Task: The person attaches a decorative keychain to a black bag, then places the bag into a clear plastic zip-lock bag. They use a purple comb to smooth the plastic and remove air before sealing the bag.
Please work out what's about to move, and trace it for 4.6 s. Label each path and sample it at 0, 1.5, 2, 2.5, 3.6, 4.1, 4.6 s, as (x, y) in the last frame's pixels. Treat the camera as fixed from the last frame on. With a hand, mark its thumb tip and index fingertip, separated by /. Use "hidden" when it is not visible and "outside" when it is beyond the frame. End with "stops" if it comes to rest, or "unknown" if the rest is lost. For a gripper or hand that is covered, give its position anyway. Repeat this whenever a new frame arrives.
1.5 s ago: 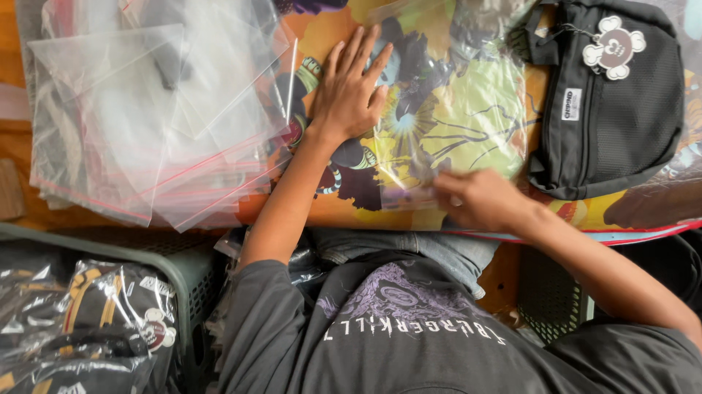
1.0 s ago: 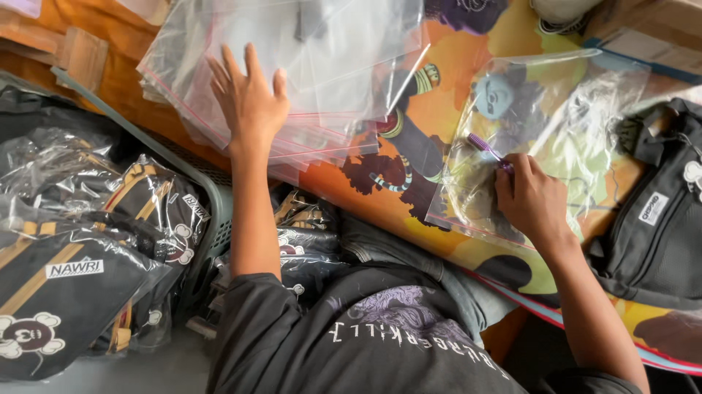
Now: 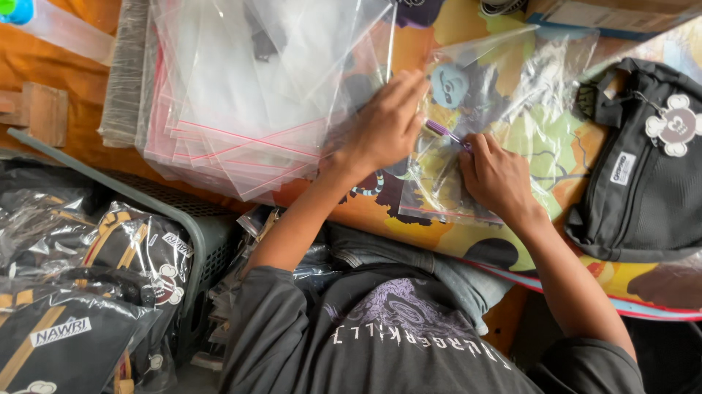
purple toothbrush-like comb: (451, 137) (463, 98) (471, 93) (477, 109) (590, 69) (575, 131) (565, 171)
clear zip-lock bag: (488, 129) (506, 143) (502, 126) (501, 135) (508, 146) stops
left hand: (419, 112)/(424, 82) (427, 159)/(459, 101) (428, 158)/(453, 105) (436, 157)/(454, 111) (441, 160)/(459, 121) stops
right hand: (465, 151)/(469, 143) (486, 107)/(484, 115) (491, 99)/(488, 102) (501, 120)/(500, 115) (576, 108)/(581, 102) (564, 172)/(570, 156) (544, 210)/(553, 195)

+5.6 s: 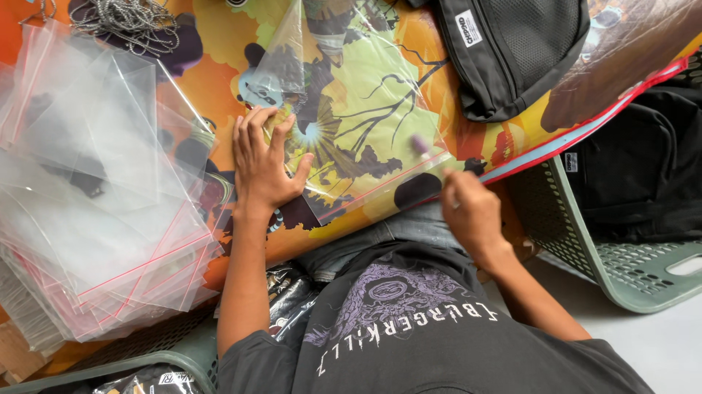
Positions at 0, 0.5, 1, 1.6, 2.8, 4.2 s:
purple toothbrush-like comb: (433, 161) (433, 171) (356, 208) (336, 181) (251, 74) (321, 126)
clear zip-lock bag: (351, 109) (347, 113) (344, 109) (333, 109) (326, 101) (323, 105)
left hand: (310, 155)/(292, 119) (309, 156)/(291, 118) (304, 158)/(284, 122) (289, 150)/(283, 125) (300, 163)/(259, 119) (288, 166)/(261, 116)
right hand: (444, 182)/(441, 186) (447, 188)/(443, 194) (388, 212)/(375, 206) (350, 196)/(343, 187) (277, 72)/(285, 78) (351, 139)/(334, 132)

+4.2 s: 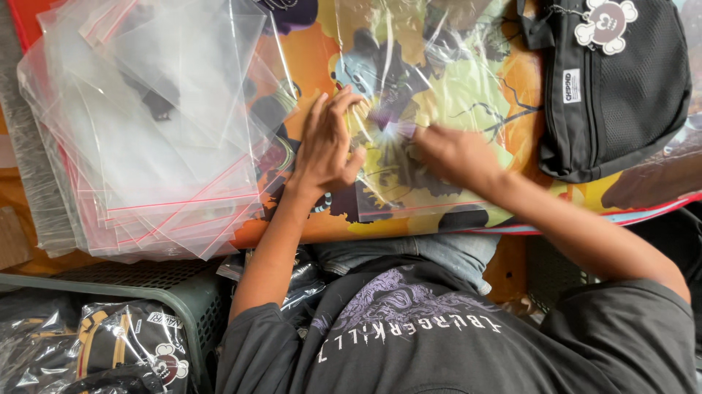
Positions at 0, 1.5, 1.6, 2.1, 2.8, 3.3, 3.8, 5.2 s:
purple toothbrush-like comb: (404, 128) (607, 87) (598, 69) (500, 22) (417, 118) (396, 228) (389, 205) (431, 51)
clear zip-lock bag: (422, 109) (430, 124) (431, 130) (413, 127) (423, 112) (428, 109) stops
left hand: (363, 155)/(359, 99) (365, 130)/(374, 137) (364, 127)/(369, 137) (367, 136)/(355, 100) (357, 119)/(364, 83) (354, 122)/(363, 85) (353, 125)/(363, 87) (379, 149)/(356, 85)
right hand: (427, 150)/(415, 138) (526, 132)/(561, 129) (508, 118)/(559, 118) (486, 78)/(496, 66) (444, 124)/(436, 116) (418, 224)/(398, 219) (417, 201)/(399, 193) (463, 66)/(451, 68)

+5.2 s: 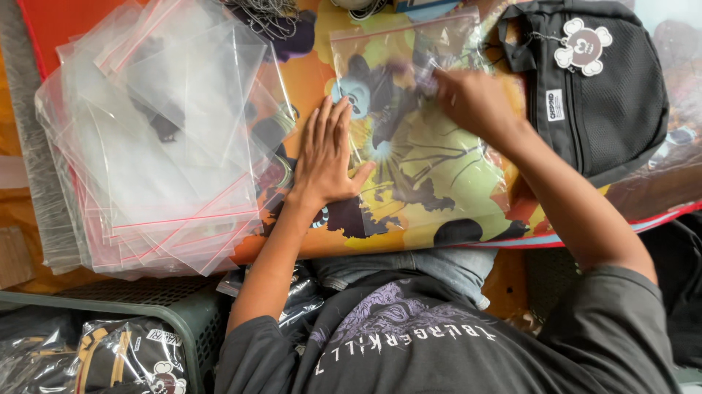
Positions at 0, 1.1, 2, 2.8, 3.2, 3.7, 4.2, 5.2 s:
purple toothbrush-like comb: (420, 73) (457, 68) (481, 114) (496, 164) (481, 207) (505, 219) (410, 235) (391, 119)
left hand: (373, 164)/(350, 105) (373, 163)/(359, 108) (373, 165)/(358, 110) (374, 165)/(360, 111) (377, 165)/(364, 110) (377, 163)/(363, 109) (372, 161)/(356, 106) (384, 187)/(359, 108)
right hand: (451, 87)/(439, 89) (479, 106)/(464, 82) (481, 150)/(479, 130) (488, 199)/(488, 183) (485, 234)/(482, 218) (503, 250)/(500, 233) (436, 250)/(426, 234) (394, 125)/(385, 121)

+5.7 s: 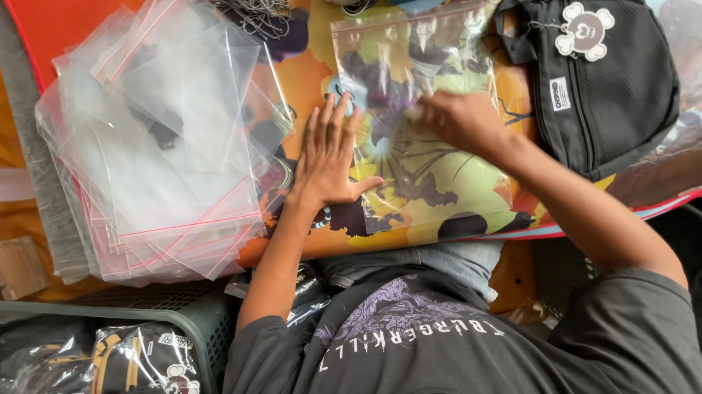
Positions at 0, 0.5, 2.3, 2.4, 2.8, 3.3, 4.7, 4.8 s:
purple toothbrush-like comb: (404, 106) (477, 50) (468, 10) hidden hidden hidden hidden hidden
clear zip-lock bag: (422, 115) (432, 124) (443, 135) (445, 134) (465, 176) (468, 180) (448, 159) (441, 156)
left hand: (388, 182)/(360, 108) (386, 183)/(363, 113) (377, 180)/(387, 149) (378, 180)/(386, 155) (384, 162)/(380, 166) (369, 139)/(370, 152) (366, 131)/(364, 79) (363, 125)/(347, 67)
right hand: (428, 109)/(422, 101) (482, 89)/(482, 67) (503, 29)/(487, 17) unknown

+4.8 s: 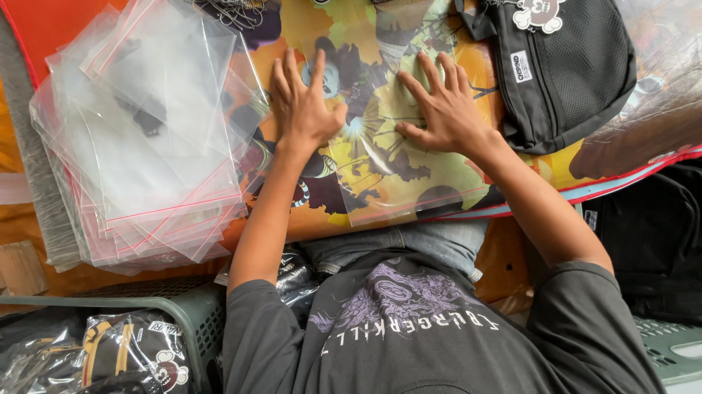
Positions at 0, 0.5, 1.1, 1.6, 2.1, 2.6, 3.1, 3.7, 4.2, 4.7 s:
clear zip-lock bag: (400, 115) (386, 112) (385, 99) (400, 86) (442, 76) (485, 68) (411, 48) (411, 48) (411, 48) (398, 82)
small black bag with skull tag: (564, 63) (564, 63) (564, 63) (564, 63) (564, 63) (558, 76) (464, 133) (414, 126) (393, 120) (490, 142)
left hand: (339, 105)/(320, 50) (390, 195)/(384, 179) (392, 186)/(385, 185) (370, 173)/(378, 156) (395, 190)/(381, 153) (443, 136)/(451, 128) (397, 89)/(424, 94) (389, 99)/(374, 104) (421, 106)/(401, 116) (393, 187)/(392, 173)
right hand: (397, 127)/(400, 72) (392, 113)/(397, 54) (411, 167)/(408, 128) (451, 139)/(440, 136) (547, 98)/(567, 74) (601, 80)/(617, 65) (510, 135)/(518, 104) (474, 142)/(473, 84) (398, 172)/(421, 119) (512, 168)/(520, 128)

